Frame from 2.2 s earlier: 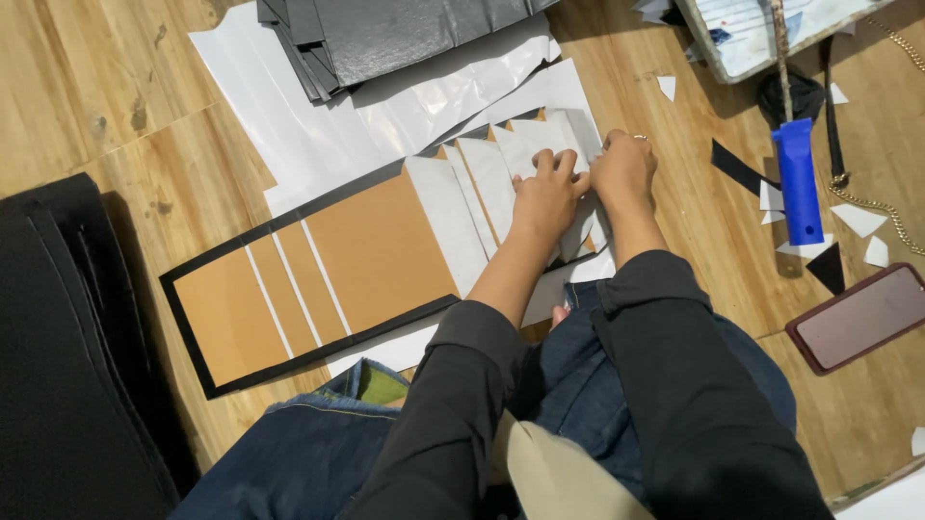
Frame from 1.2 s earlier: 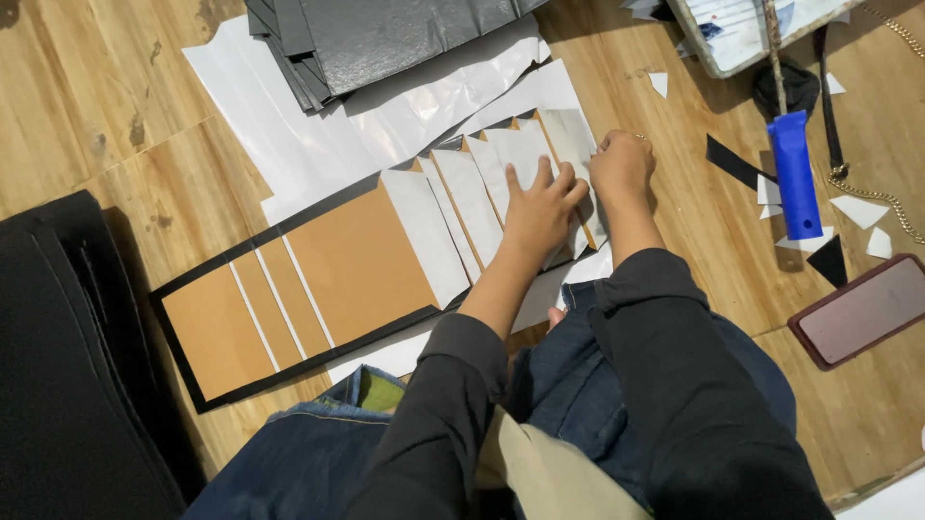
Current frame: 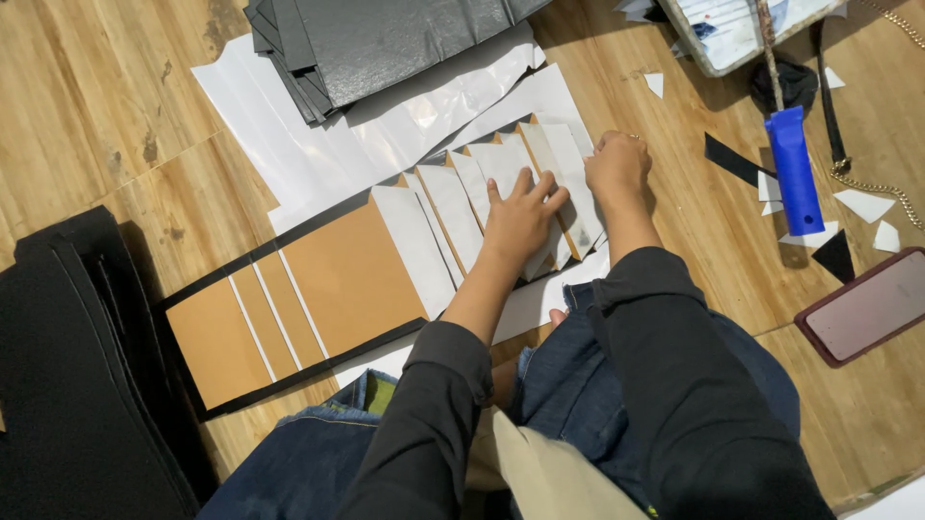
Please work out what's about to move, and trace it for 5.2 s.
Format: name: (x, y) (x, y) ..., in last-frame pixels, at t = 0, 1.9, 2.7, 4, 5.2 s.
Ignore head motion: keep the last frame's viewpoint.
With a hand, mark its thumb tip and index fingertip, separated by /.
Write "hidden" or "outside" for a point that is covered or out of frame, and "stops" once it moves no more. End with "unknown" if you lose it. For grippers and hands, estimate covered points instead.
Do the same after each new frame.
stack of tan panels with black edges and white flaps: (364, 272) (364, 276) (364, 276) (346, 286) (360, 263)
left hand: (541, 206)/(559, 197) (442, 250)/(451, 197) (387, 363)/(368, 285) (211, 353)/(203, 342) (224, 394)/(190, 403)
right hand: (592, 162)/(597, 157) (611, 106)/(626, 101) (609, 115)/(619, 123) (452, 300)/(450, 284) (431, 273)/(443, 252)

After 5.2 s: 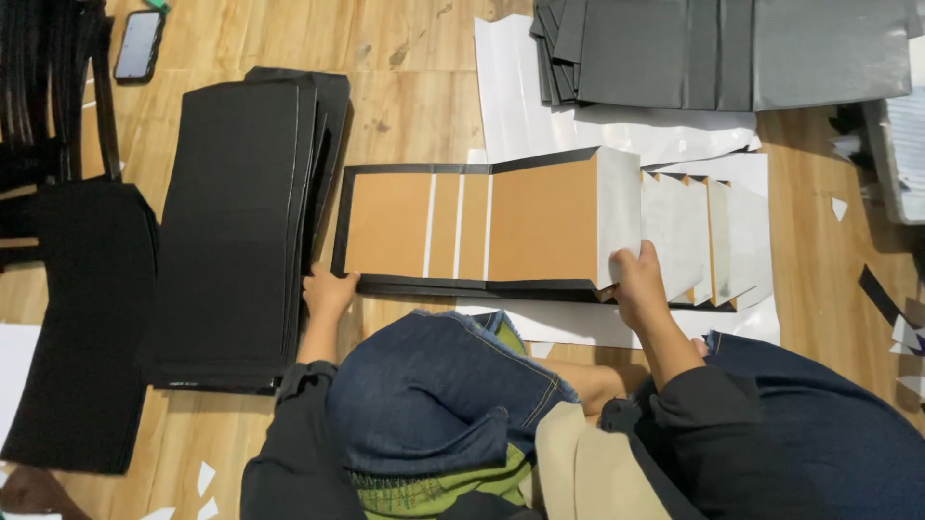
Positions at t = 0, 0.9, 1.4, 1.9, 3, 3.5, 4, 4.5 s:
stack of tan panels with black edges and white flaps: (546, 224) (516, 235) (524, 240) (515, 243) stops
left hand: (357, 275)/(318, 268) (305, 248)/(302, 243) (514, 207)/(511, 181) (595, 259)/(588, 223) (598, 271)/(592, 229) (601, 275)/(581, 219) stops
right hand: (616, 257)/(624, 247) (570, 275)/(586, 267) (592, 274)/(598, 279) (608, 271)/(616, 273) (610, 268)/(613, 272) (887, 206)/(893, 218) outside outside

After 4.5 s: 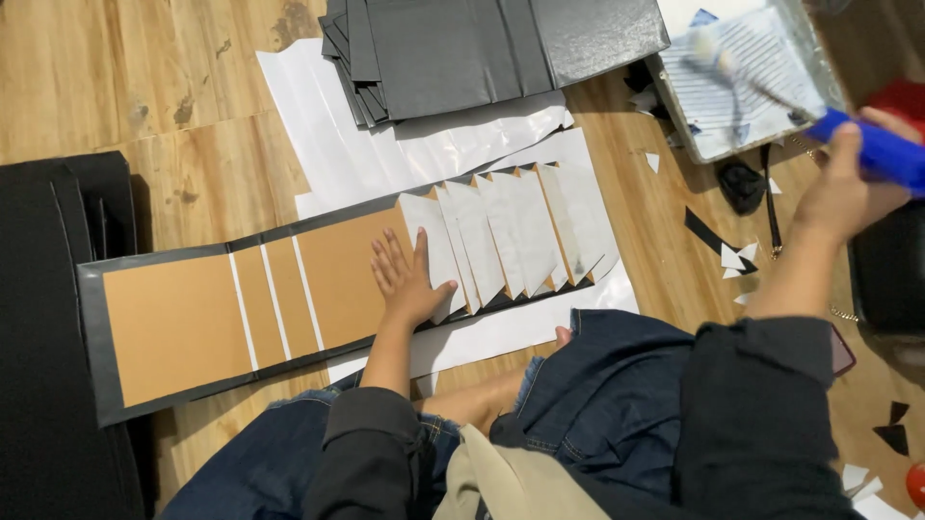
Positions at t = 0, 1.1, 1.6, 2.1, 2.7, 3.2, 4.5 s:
glue roller with blue handle: (835, 130) hidden (750, 126) (670, 166) (421, 292) (655, 211) (542, 115)
left hand: (456, 281)/(420, 228) (457, 280)/(420, 227) (448, 295)/(400, 235) (421, 309)/(396, 228) (411, 303)/(378, 227) stops
right hand: (844, 128)/(870, 118) (748, 107)/(739, 101) (727, 141)/(751, 120) unknown

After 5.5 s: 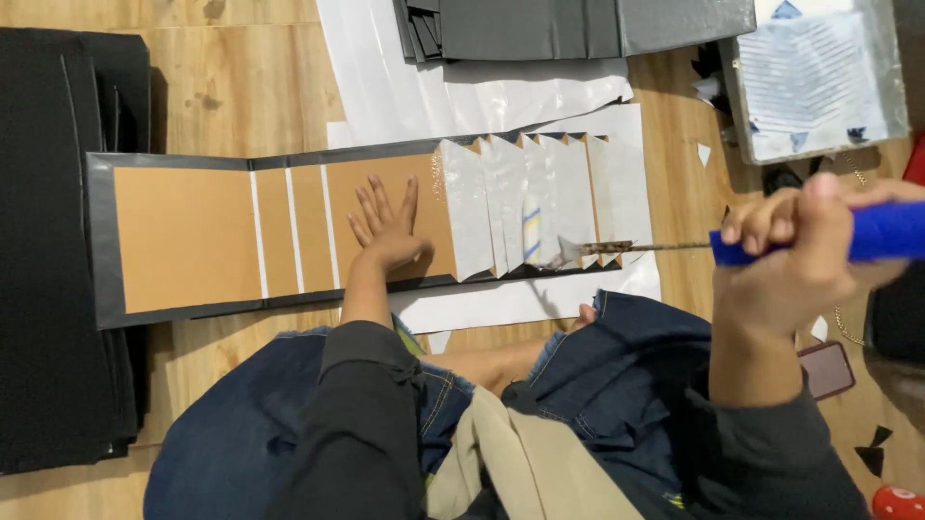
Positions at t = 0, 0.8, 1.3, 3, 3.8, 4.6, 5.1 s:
glue roller with blue handle: (730, 246) (857, 260) outside (804, 272) (857, 344) (717, 239) (650, 298)
left hand: (429, 249)/(411, 176) (418, 223)/(408, 176) (422, 221)/(409, 176) (423, 220)/(411, 175) (421, 225)/(409, 178) (423, 232)/(412, 177) (418, 257)/(408, 183)
right hand: (809, 189)/(842, 203) (921, 237)/outside outside (881, 271)/(898, 288) (899, 420)/(915, 394) (784, 254)/(771, 268) (695, 300)/(707, 321)

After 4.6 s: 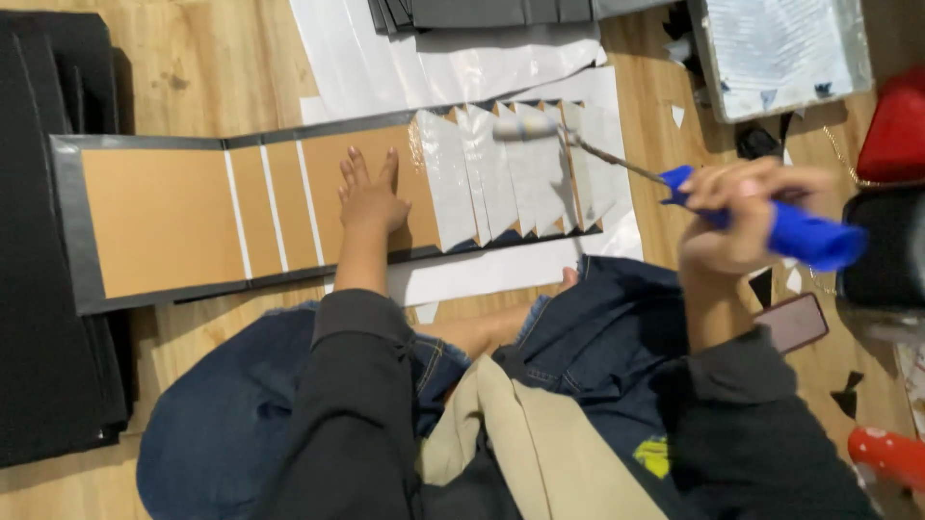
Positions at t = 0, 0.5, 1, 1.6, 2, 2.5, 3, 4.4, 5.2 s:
stack of tan panels with black edges and white flaps: (364, 195) (364, 195) (364, 195) (364, 195) (364, 195) (364, 193) (369, 189) (297, 103) outside
glue roller with blue handle: (682, 185) (617, 243) (612, 245) (740, 181) (767, 167) (756, 170) stops
left hand: (402, 205)/(387, 151) (398, 230)/(384, 156) (396, 227)/(383, 154) (396, 232)/(379, 159) (398, 227)/(377, 160) (399, 224)/(377, 175) (384, 228)/(381, 178) (223, 145)/(158, 166) outside
right hand: (743, 191)/(731, 207) (661, 239)/(673, 257) (643, 246)/(663, 251) unknown

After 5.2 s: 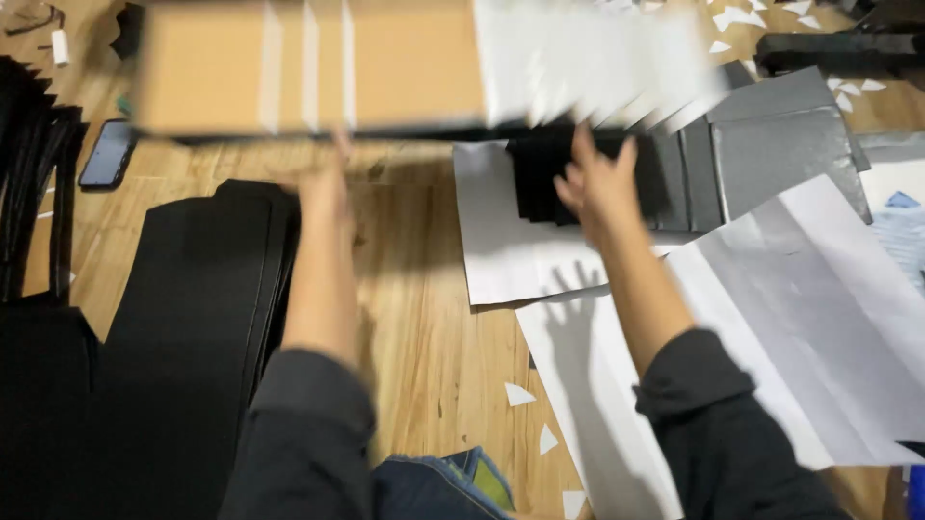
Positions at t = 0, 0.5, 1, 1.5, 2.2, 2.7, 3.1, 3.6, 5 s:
stack of tan panels with black edges and white flaps: (419, 65) (511, 200) stops
white backing paper sheet: (752, 361) (723, 365) (684, 408) (634, 399) (585, 362) (581, 352) stops
black-backed tan panel with white stripes: (181, 361) (181, 361) (181, 361) (181, 361) (188, 364) (146, 401) (380, 444) (497, 313) (542, 353)
black-backed tan panel with white stripes: hidden hidden hidden hidden hidden hidden (146, 463) (146, 463) outside
left hand: (338, 134)/(317, 144) (242, 436)/(232, 414) (269, 458)/(230, 445) (250, 479)/(221, 453) (253, 470)/(231, 449) outside/(140, 512) outside (302, 314)/(178, 257) outside
right hand: (583, 134)/(630, 143) (548, 424)/(575, 346) (527, 433)/(563, 375) (507, 449)/(526, 380) (557, 416)/(571, 369) (551, 421)/(564, 385) (549, 428)/(573, 362) (627, 385)/(644, 370) (522, 427)/(519, 388)

